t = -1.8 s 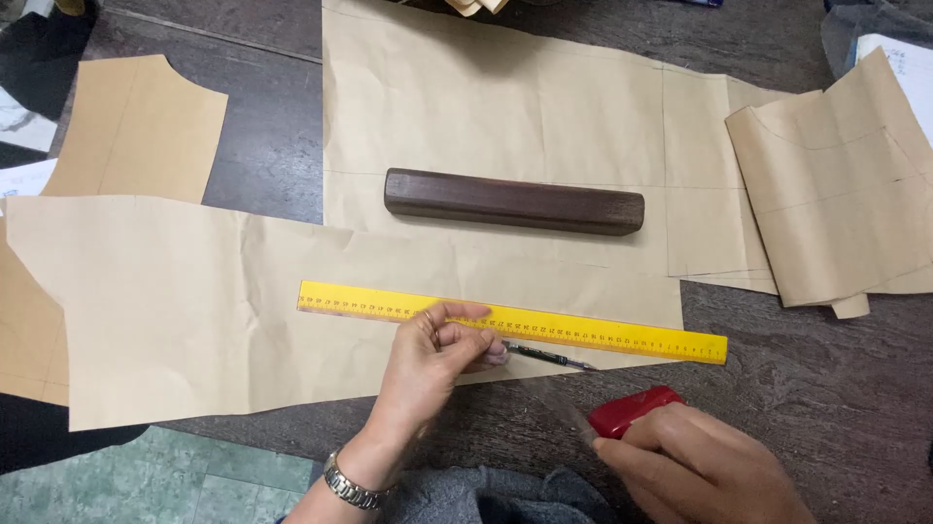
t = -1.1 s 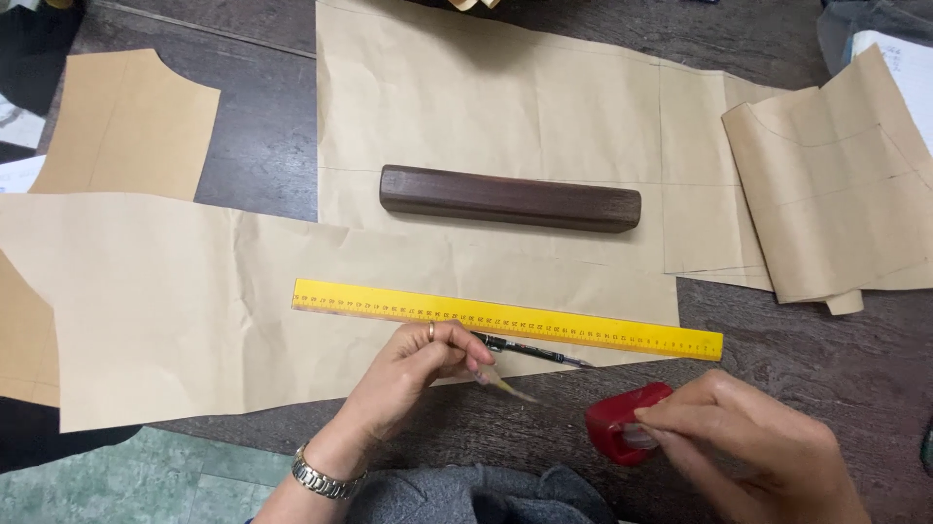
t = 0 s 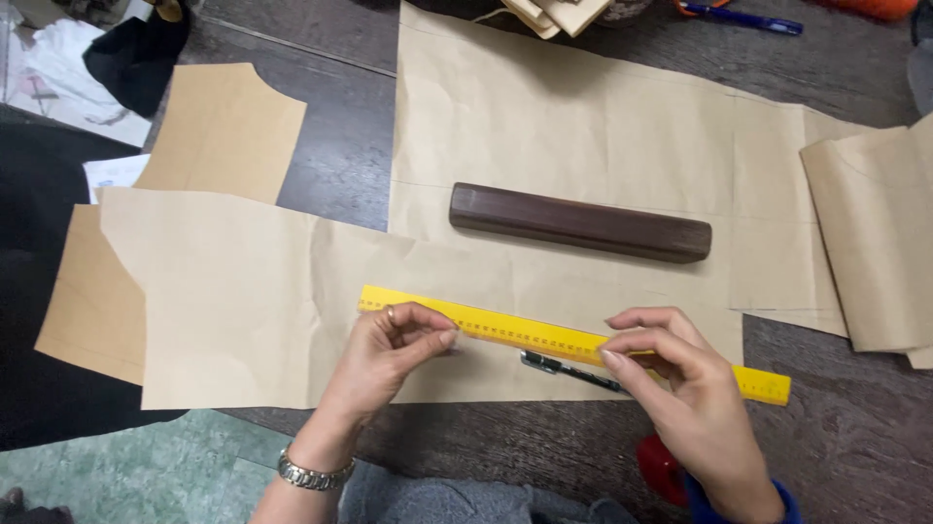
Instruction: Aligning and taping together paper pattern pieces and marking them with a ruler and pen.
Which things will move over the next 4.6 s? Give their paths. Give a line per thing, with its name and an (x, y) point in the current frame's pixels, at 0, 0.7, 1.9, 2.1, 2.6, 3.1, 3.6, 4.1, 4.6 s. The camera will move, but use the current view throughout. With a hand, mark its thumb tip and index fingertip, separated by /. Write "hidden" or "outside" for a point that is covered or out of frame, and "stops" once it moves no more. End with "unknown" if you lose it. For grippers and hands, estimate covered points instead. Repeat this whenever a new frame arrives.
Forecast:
long strip of clear tape: (528, 346) (453, 258) (449, 245) (450, 244) (453, 241) stops
left hand: (451, 339)/(450, 328) (393, 257)/(391, 254) (390, 240)/(382, 222) (392, 240)/(384, 223) (396, 238)/(387, 222) (397, 236)/(387, 221) (398, 237)/(389, 221) (400, 237)/(382, 222) (460, 275)/(445, 236)
right hand: (612, 358)/(601, 355) (512, 291)/(515, 277) (505, 268)/(519, 264) (506, 267)/(521, 261) (509, 262)/(523, 257) (510, 261)/(523, 257) (510, 261)/(520, 259) stops

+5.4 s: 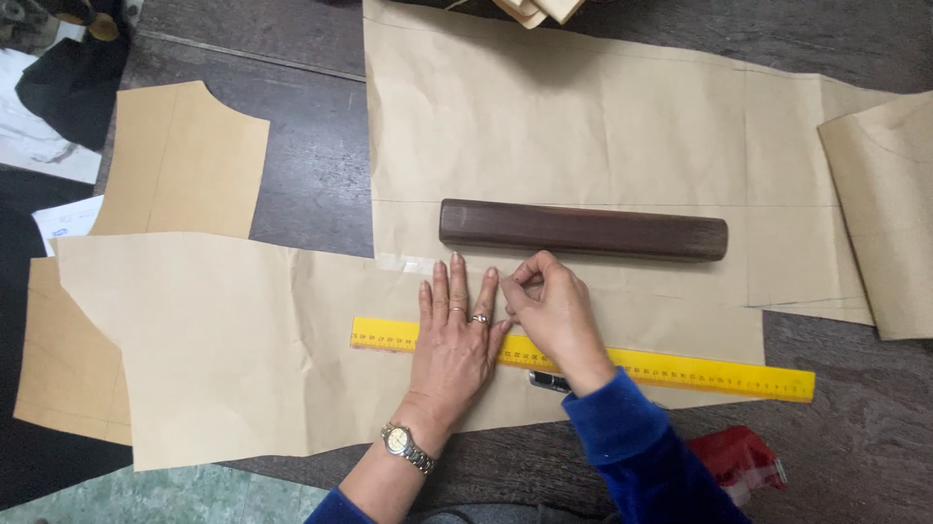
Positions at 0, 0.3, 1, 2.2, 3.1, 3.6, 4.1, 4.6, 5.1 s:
red tape dispenser: (736, 463) (736, 463) (739, 493) (741, 490) hidden hidden (687, 493) stops
long strip of clear tape: hidden hidden hidden (782, 502) (843, 467) (847, 447) (786, 439) (711, 430) (608, 379)
left hand: (511, 323)/(495, 271) (520, 328)/(514, 275) outside/(704, 447) (713, 523)/(712, 473) (797, 500)/(776, 477) (774, 457)/(783, 461) (690, 419)/(679, 412) (618, 419)/(613, 415) (539, 375)/(530, 373)
right hand: (510, 284)/(516, 282) (664, 312)/(655, 308) (761, 492)/(740, 465) (790, 516)/(810, 512) (876, 481)/(873, 481) (876, 466)/(875, 466) (904, 493)/(911, 486) (807, 453)/(809, 450) (680, 388)/(688, 382)

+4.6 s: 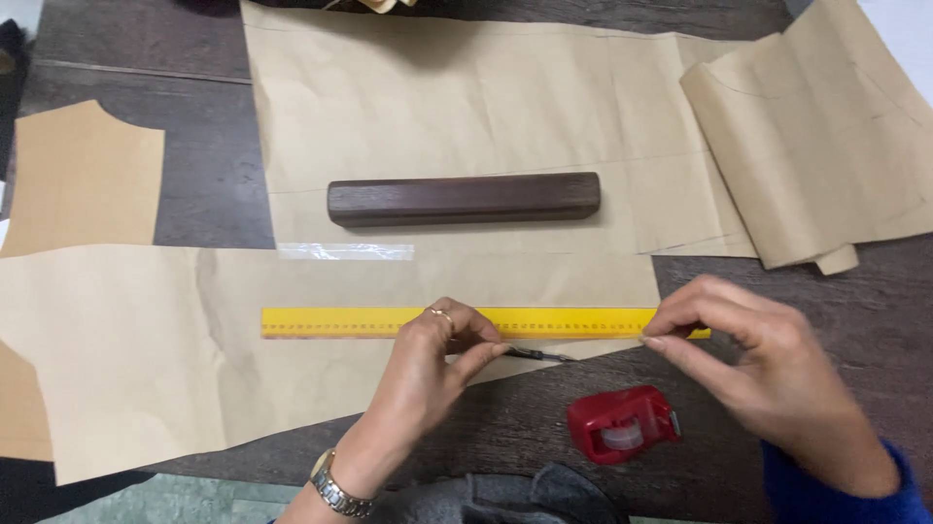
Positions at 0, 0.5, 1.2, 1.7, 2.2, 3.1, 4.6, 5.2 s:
long strip of clear tape: (576, 342) (505, 322) (476, 266) (478, 259) (479, 263) (476, 264) (446, 249) (446, 249)
left hand: (503, 350)/(497, 346) (433, 321)/(424, 321) (402, 264)/(388, 246) (403, 251)/(407, 245) (408, 251)/(411, 246) (411, 253)/(410, 250) (559, 368)/(545, 293) (614, 457)/(620, 406)
right hand: (649, 344)/(651, 342) (565, 318)/(571, 311) (532, 270)/(542, 246) (528, 255)/(552, 246) (530, 253)/(552, 245) (527, 257)/(542, 247) (669, 341)/(658, 336) (642, 432)/(653, 429)

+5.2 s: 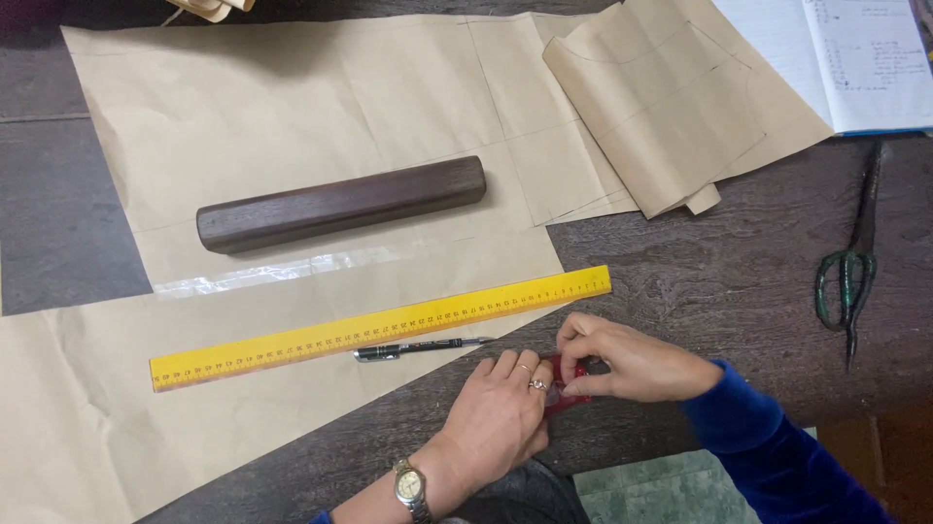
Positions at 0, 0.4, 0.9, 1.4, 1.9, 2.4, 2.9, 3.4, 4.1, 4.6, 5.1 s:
red tape dispenser: (560, 384) (559, 384) (577, 385) (590, 389) (541, 387) stops
long strip of clear tape: hidden hidden (618, 370) (633, 375) (631, 367) (632, 353) (621, 319) (527, 268) (492, 227) (481, 258) (481, 230)
left hand: (544, 426)/(541, 376) (550, 420)/(542, 371) (595, 421)/(579, 362) (623, 430)/(591, 369) (600, 379)/(583, 364) (598, 375)/(600, 369) (583, 330)/(572, 336) (486, 283)/(483, 279) (445, 239)/(439, 231) (438, 278)/(423, 255) (434, 248)/(432, 234)
right hand: (563, 396)/(572, 391) (568, 397)/(585, 393) (642, 362)/(656, 362) (664, 374)/(665, 375) (652, 367)/(650, 365) (637, 357)/(643, 358) (652, 321)/(653, 312) (568, 266)/(566, 250) (539, 226)/(539, 208) (529, 268)/(523, 251) (525, 238)/(533, 216)

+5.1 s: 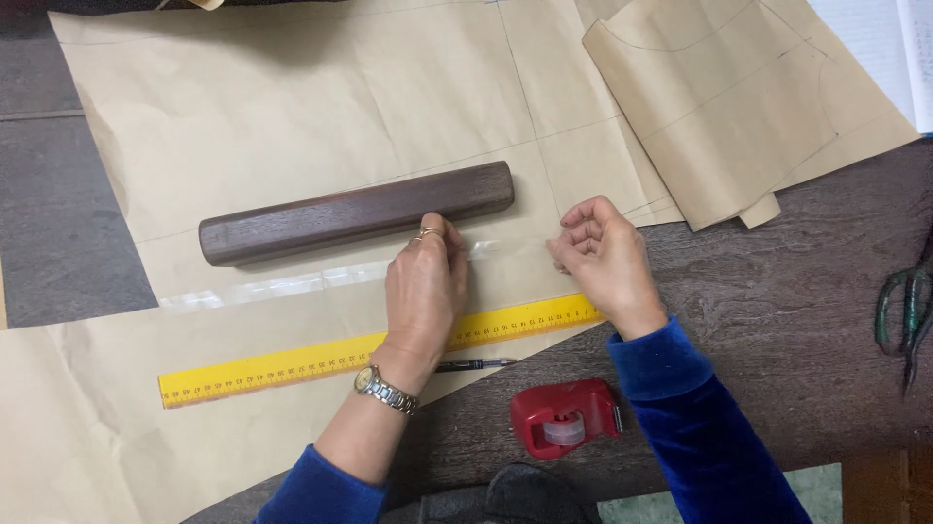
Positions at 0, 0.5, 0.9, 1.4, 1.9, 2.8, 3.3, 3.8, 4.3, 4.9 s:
red tape dispenser: (564, 418) (564, 418) (564, 418) (564, 418) (564, 418) (564, 418) (564, 418) (596, 416) (590, 409) (578, 425)
short piece of clear tape: hidden hidden hidden hidden hidden hidden hidden hidden (624, 414) (624, 368)
left hand: (454, 261)/(452, 247) (459, 260)/(457, 250) (459, 257)/(457, 250) (462, 260)/(460, 250) (497, 270)/(525, 244) (704, 454)/(782, 403) (729, 449)/(726, 484) (589, 451)/(574, 401) (580, 447)/(567, 403) (619, 428)/(587, 372)
right hand: (555, 250)/(565, 225) (556, 243)/(567, 229) (553, 243)/(567, 229) (553, 245)/(564, 230) (553, 243)/(575, 234) (662, 287)/(661, 287) (644, 346)/(620, 347) (600, 427)/(604, 422) (623, 422)/(638, 425) (629, 376)/(609, 366)

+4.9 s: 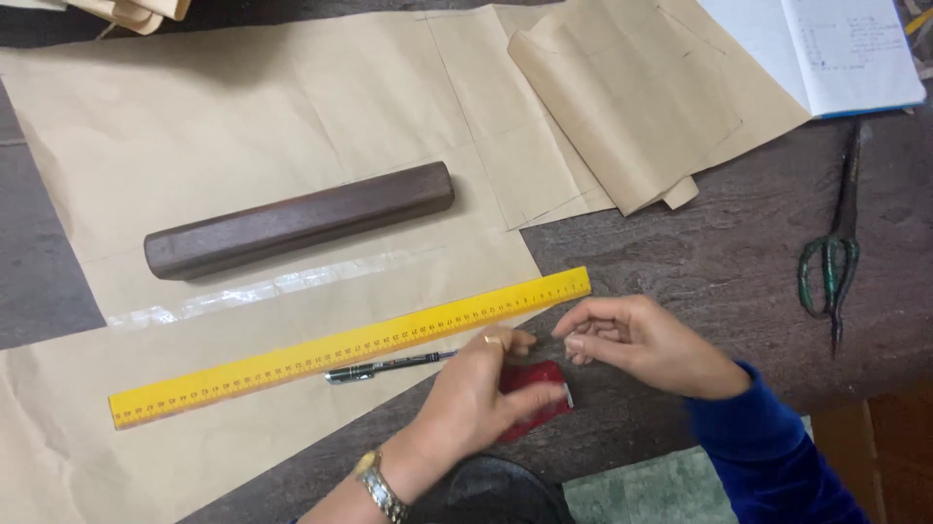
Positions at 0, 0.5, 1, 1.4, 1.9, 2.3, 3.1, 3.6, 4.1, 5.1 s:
short piece of clear tape: (563, 339) (540, 329) (537, 323) (539, 296) (542, 304) (537, 299) (512, 227) stops
left hand: (561, 395)/(533, 349) (541, 345)/(528, 337) (534, 337)/(526, 330) (516, 302)/(512, 298) (544, 324)/(539, 307) (533, 307)/(525, 307) (505, 229)/(508, 237) (499, 226)/(501, 235) (495, 222)/(500, 236) (541, 330)/(564, 338)
right hand: (567, 346)/(550, 339) (549, 344)/(516, 309) (547, 332)/(518, 297) (555, 305)/(528, 272) (553, 303)/(520, 273) (551, 300)/(525, 271) (544, 243)/(535, 229) (542, 242)/(525, 226) (533, 249)/(513, 229) (543, 245)/(534, 224)

